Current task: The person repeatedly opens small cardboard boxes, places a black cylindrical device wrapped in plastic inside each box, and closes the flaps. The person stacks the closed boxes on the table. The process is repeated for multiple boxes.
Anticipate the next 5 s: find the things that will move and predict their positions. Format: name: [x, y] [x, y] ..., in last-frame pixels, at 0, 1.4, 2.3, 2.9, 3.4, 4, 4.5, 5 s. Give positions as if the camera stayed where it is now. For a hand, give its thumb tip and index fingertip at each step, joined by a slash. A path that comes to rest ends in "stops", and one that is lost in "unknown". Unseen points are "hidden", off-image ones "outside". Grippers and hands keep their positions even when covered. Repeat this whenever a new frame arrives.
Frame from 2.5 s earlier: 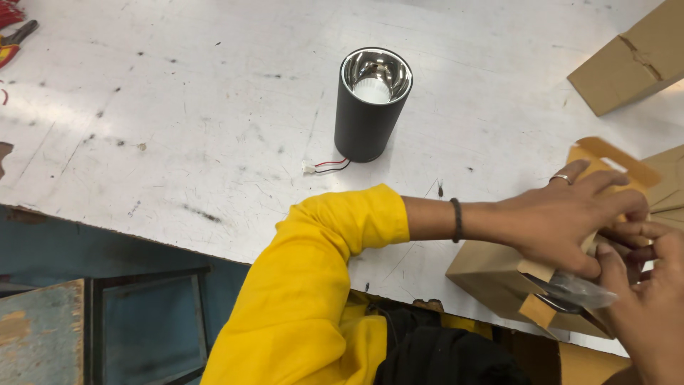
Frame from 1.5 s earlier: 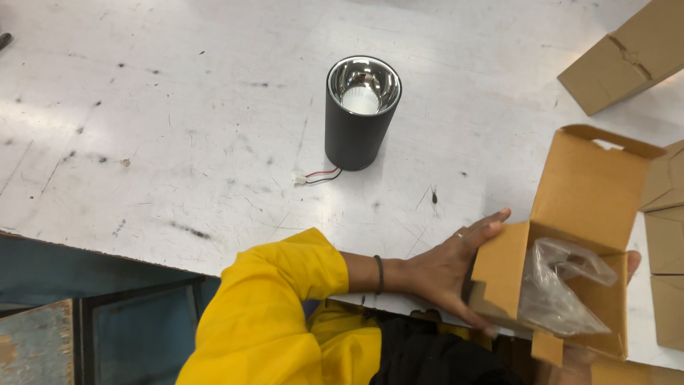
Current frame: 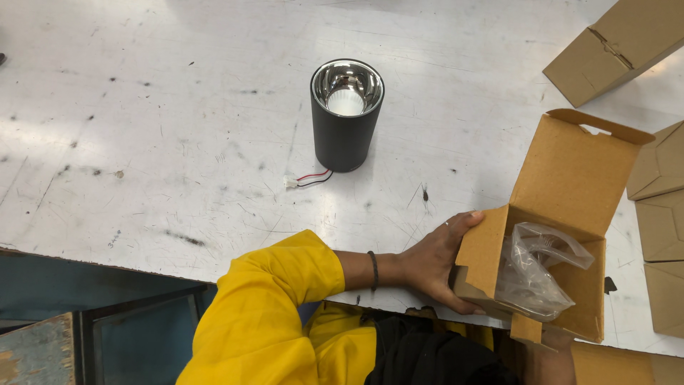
small brown cardboard box: [540, 273] [525, 179] [572, 249] stops
clear plastic bag: [537, 271] [530, 158] [578, 177] [564, 211] [566, 212] [588, 221] [618, 222] [618, 222]
left hand: [472, 312]/[477, 215] [479, 223]/[461, 136] [512, 193]/[538, 195] [507, 195]/[538, 204] [503, 182]/[521, 189] [493, 262]/[525, 266] [374, 124]/[391, 62] unknown
right hand: [507, 254]/[514, 211] [522, 207]/[541, 179] [573, 228]/[595, 206] [565, 187]/[577, 171] [682, 189]/[662, 212] [637, 253]/[656, 157] outside unknown

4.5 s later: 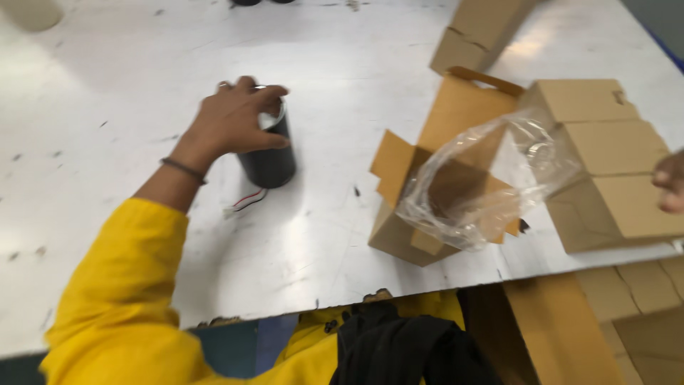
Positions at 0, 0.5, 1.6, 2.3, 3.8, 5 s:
black cylindrical device with wires: [265, 148] hidden [565, 171] [468, 112] [443, 222] [424, 204]
clear plastic bag: [481, 182] [481, 182] [444, 199] [437, 160] [449, 218] [423, 207]
right hand: [602, 142]/[619, 63] outside [563, 243]/[649, 162] [473, 152]/[459, 23] [500, 169]/[488, 185] [420, 250]/[409, 175]

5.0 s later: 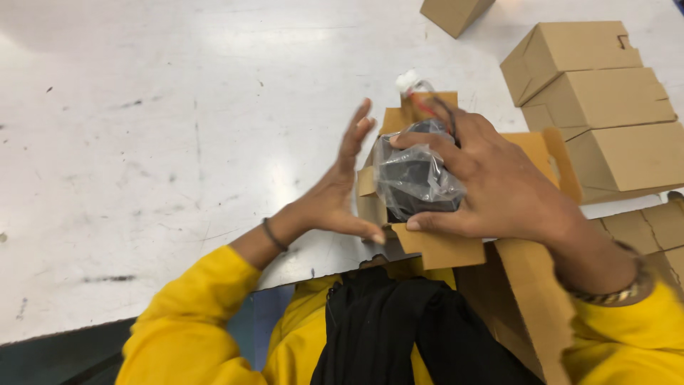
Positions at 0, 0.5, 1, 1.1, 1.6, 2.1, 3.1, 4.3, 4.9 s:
black cylindrical device with wires: [420, 173] [459, 177] [435, 191] [436, 196] [418, 190] [419, 193] [418, 196] [441, 169] [422, 174]
small brown cardboard box: [411, 198] [430, 204] [433, 209] [425, 209] [423, 198] [425, 195] [423, 193] [436, 179] [417, 181]
clear plastic bag: [417, 176] [454, 180] [435, 201] [437, 205] [426, 193] [417, 197] [416, 198] [441, 169] [422, 174]
left hand: [380, 240]/[358, 119] [432, 258]/[373, 177] [402, 256]/[373, 133] [399, 252]/[390, 137] [417, 241]/[372, 145] [423, 243]/[359, 158] [423, 245]/[361, 158] [420, 239]/[356, 151] [417, 232]/[362, 153]
right hand: [414, 222]/[402, 141] [453, 224]/[446, 136] [440, 242]/[412, 177] [435, 244]/[410, 183] [434, 192]/[429, 174] [412, 172]/[401, 134] [420, 165]/[412, 154] [458, 138]/[453, 85] [417, 155]/[411, 118]

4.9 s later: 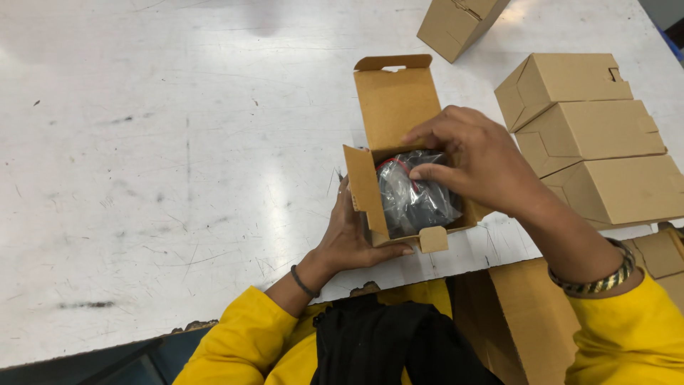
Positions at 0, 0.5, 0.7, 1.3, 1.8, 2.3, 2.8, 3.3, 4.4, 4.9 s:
black cylindrical device with wires: [417, 195] [409, 200] [420, 211] [430, 182] [429, 179] [420, 201] hidden hidden hidden hidden
small brown cardboard box: [411, 201] [410, 206] [403, 202] [413, 192] [413, 189] [423, 190] [421, 187] [417, 184] [432, 187] [432, 184]
clear plastic bag: [417, 195] [407, 200] [418, 211] [430, 182] [429, 179] [420, 201] hidden hidden hidden hidden
left hand: [410, 251]/[357, 172] [412, 256]/[373, 178] [411, 255]/[399, 202] [408, 244]/[404, 199] [384, 177]/[403, 177] [385, 201]/[363, 117] [393, 205]/[393, 164] [390, 205]/[389, 190] [405, 210]/[415, 200] [420, 227]/[411, 205]
right hand: [412, 175]/[407, 138] [401, 211]/[395, 193] [403, 187]/[400, 167] [489, 169]/[518, 115] [442, 252]/[507, 197] [423, 225]/[503, 184] [399, 238]/[466, 189] [400, 239]/[444, 205] [419, 233]/[480, 179] [425, 233]/[458, 153]

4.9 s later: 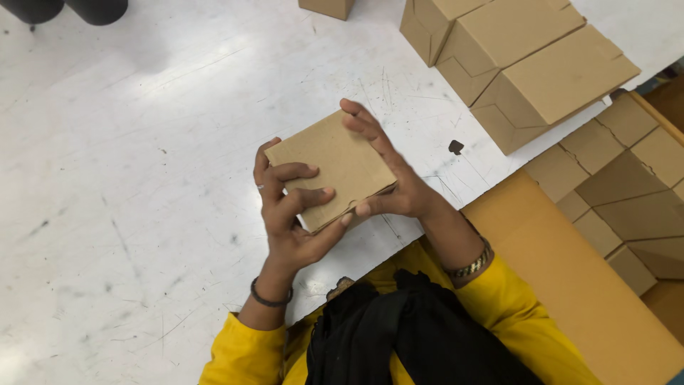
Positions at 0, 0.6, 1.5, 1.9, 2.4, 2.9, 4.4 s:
small brown cardboard box: [333, 173] [461, 198] [552, 88] [447, 235] stops
small brown cardboard box: [326, 7] [326, 7] [326, 7] [326, 7] [326, 7] outside [242, 215]
left hand: [347, 218]/[326, 202] [381, 219]/[365, 140] [404, 252]/[406, 218] [396, 226]/[392, 183] [355, 12]/outside outside [295, 228]/[210, 194]
right hand: [358, 219]/[353, 123] [462, 233]/[460, 186] [602, 73]/[614, 58] [428, 80]/[447, 94] [396, 54]/[394, 77] [392, 55]/[387, 76] [360, 197]/[272, 98]

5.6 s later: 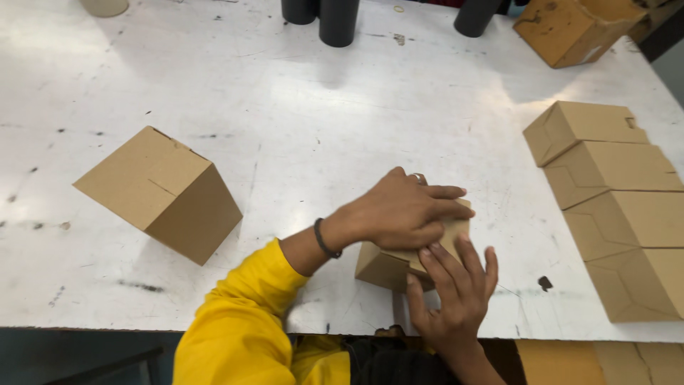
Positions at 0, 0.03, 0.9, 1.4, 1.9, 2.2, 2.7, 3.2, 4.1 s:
small brown cardboard box: [406, 255] [408, 255] [431, 255] [438, 237] [428, 236] [428, 238] [427, 242] [451, 241] [488, 241]
clear plastic bag: hidden hidden hidden [451, 238] [439, 235] [431, 234] [432, 239] [454, 240] [520, 218]
left hand: [437, 224]/[466, 209] [435, 225]/[465, 210] [459, 260]/[472, 217] [453, 163]/[437, 161] [441, 228]/[472, 184] [432, 202]/[441, 163] [369, 230]/[399, 200] [404, 288]/[403, 199] [509, 211]/[463, 199]
right hand: [413, 275]/[423, 252] [415, 275]/[425, 255] [413, 308]/[412, 307] [417, 303]/[414, 303] [466, 273]/[465, 267] [431, 248]/[451, 184] [466, 237]/[449, 230] [525, 251]/[506, 235] [548, 236]/[546, 173]

